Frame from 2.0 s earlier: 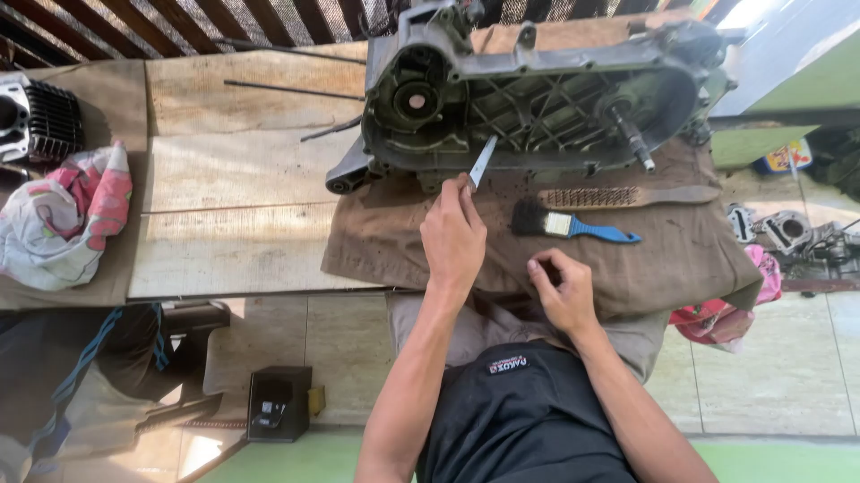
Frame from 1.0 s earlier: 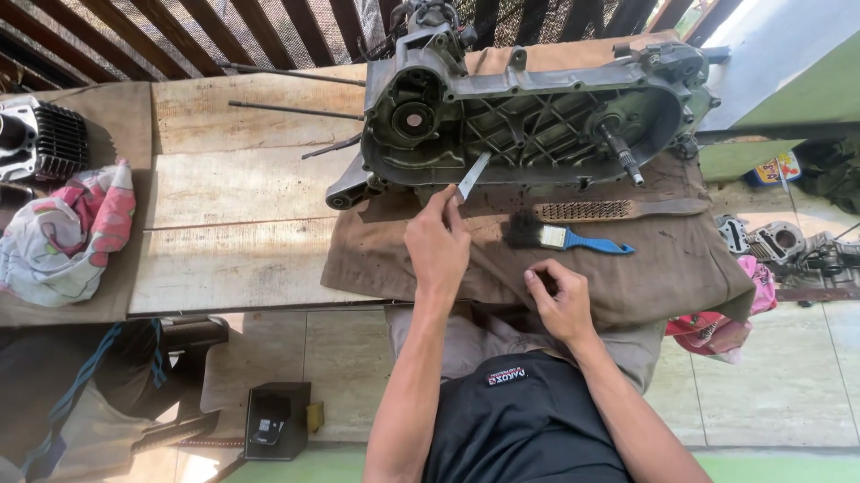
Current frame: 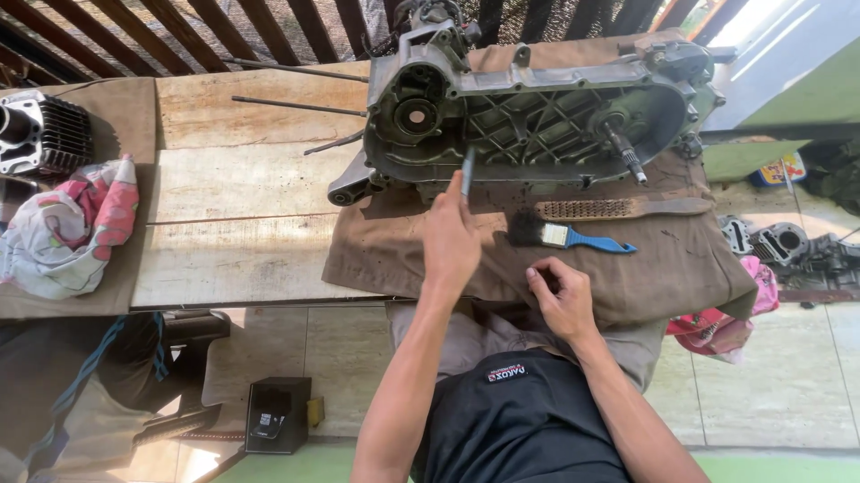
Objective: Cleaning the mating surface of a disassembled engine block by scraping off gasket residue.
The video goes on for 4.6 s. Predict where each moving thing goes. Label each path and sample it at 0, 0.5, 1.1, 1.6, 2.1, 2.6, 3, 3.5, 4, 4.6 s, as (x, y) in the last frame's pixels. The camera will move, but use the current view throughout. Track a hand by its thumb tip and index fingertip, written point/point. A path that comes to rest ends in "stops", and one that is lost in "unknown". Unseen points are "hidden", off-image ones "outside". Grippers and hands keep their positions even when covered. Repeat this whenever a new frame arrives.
small steel-bladed knife: (465, 189) (481, 193) (495, 188) (490, 191) (470, 187) (484, 196) (466, 184) (469, 182) (476, 184) (467, 181)
left hand: (460, 207)/(459, 172) (478, 212)/(477, 177) (498, 213)/(496, 176) (489, 212)/(488, 178) (469, 208)/(464, 174) (481, 209)/(484, 176) (469, 195)/(479, 170) (462, 181)/(472, 165) (472, 195)/(477, 165) (463, 191)/(468, 164)

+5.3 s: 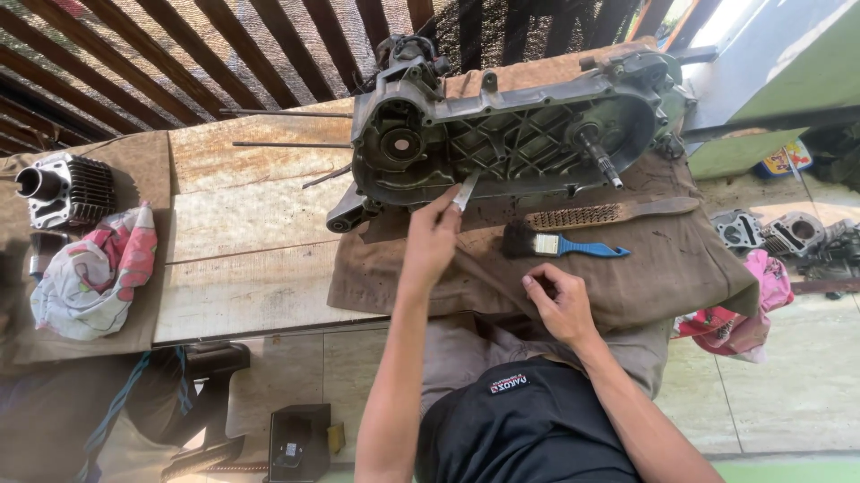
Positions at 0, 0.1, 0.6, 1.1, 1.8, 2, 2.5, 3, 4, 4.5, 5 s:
left hand: (450, 212)/(454, 191) (443, 214)/(444, 193) (457, 224)/(452, 191) (457, 223)/(453, 190) (459, 210)/(460, 186) (470, 215)/(472, 191) (458, 213)/(465, 194) (455, 213)/(458, 193) (474, 216)/(472, 189) (448, 215)/(442, 191) (455, 217)/(448, 188)

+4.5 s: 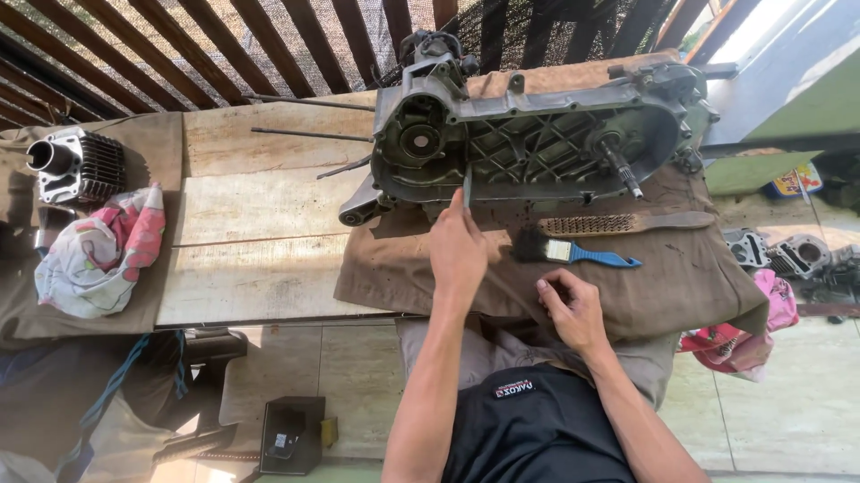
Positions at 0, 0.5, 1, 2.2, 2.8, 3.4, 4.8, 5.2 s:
small steel-bladed knife: (466, 203) (469, 202) (479, 202) (497, 210) (469, 204) (499, 213) (481, 204) (468, 206)
left hand: (465, 216)/(460, 191) (472, 218)/(466, 189) (487, 219)/(480, 186) (496, 220)/(490, 190) (470, 213)/(464, 189) (499, 219)/(493, 196) (477, 214)/(475, 196) (470, 217)/(463, 195)

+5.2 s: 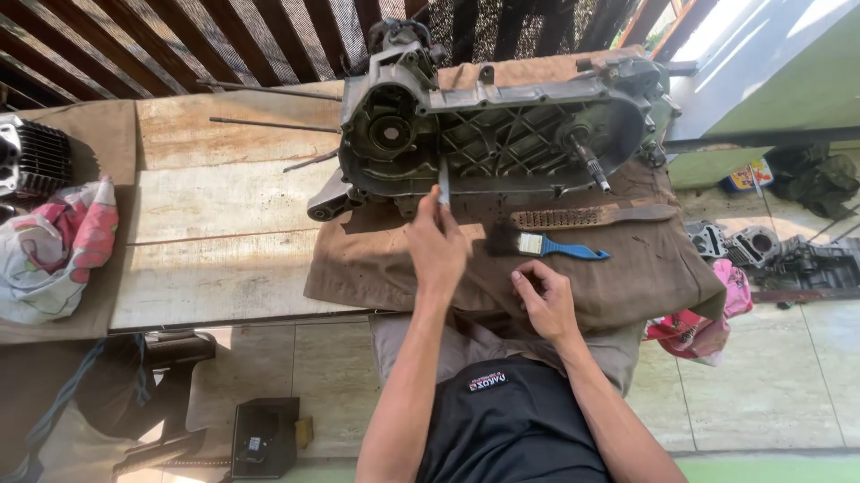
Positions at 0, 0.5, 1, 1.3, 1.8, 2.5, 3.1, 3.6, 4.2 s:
small steel-bladed knife: (443, 199) (464, 205) (450, 199) (469, 204) (445, 200) (468, 203) (460, 199) (444, 195) (461, 194)
left hand: (445, 210)/(438, 188) (463, 215)/(461, 193) (452, 211)/(445, 187) (469, 214)/(465, 192) (444, 213)/(439, 189) (468, 215)/(464, 193) (457, 212)/(460, 190) (441, 202)/(449, 188) (458, 204)/(463, 184)

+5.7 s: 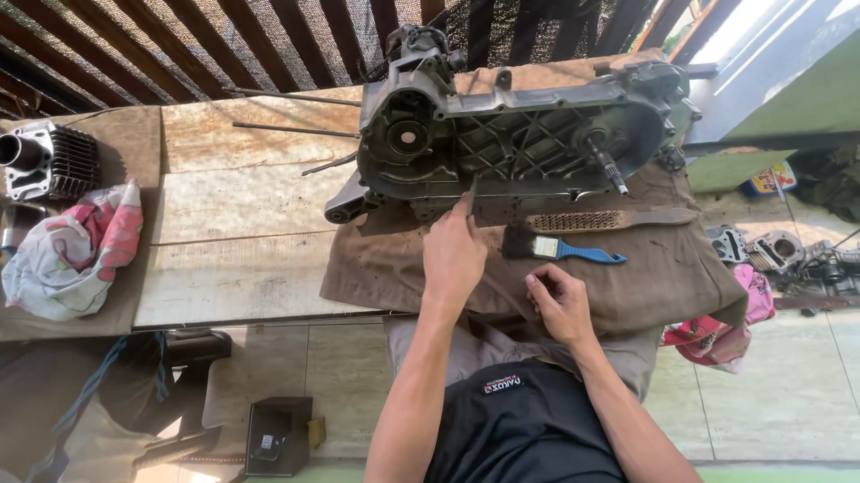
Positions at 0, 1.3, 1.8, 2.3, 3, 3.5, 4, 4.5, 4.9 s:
left hand: (468, 221)/(468, 197) (475, 220)/(480, 191) (465, 215)/(476, 197) (463, 208)/(472, 194) (450, 223)/(459, 202) (466, 221)/(475, 199) (466, 217)/(475, 198) (457, 214)/(469, 197) (455, 212)/(469, 196)

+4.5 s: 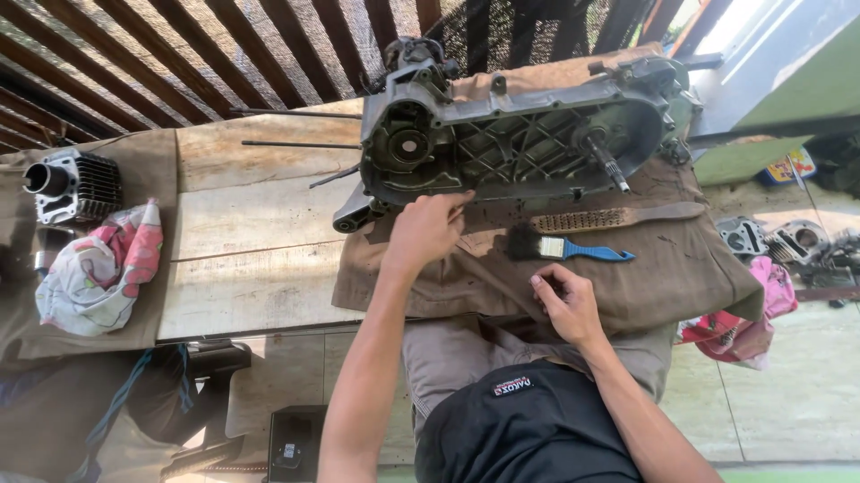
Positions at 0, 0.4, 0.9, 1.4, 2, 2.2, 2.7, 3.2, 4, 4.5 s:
small steel-bladed knife: (461, 204) (461, 202) (465, 207) (462, 229) (480, 259) (461, 248) (474, 261) (478, 271) (428, 259) (495, 253)
left hand: (457, 219)/(469, 201) (455, 216)/(469, 200) (462, 219)/(475, 206) (466, 255)/(468, 231) (471, 272)/(475, 248) (456, 258)/(455, 237) (470, 275)/(463, 258) (478, 273)/(491, 284) (519, 305)/(520, 280) (527, 329)/(530, 330)
right hand: (535, 279)/(531, 285) (536, 277)/(532, 283) (535, 278)/(531, 284) (535, 276)/(530, 281) (535, 278)/(530, 283) (534, 281)/(529, 285) (529, 283)/(525, 284) (480, 311)/(488, 288) (469, 279)/(463, 261) (508, 271)/(503, 259)

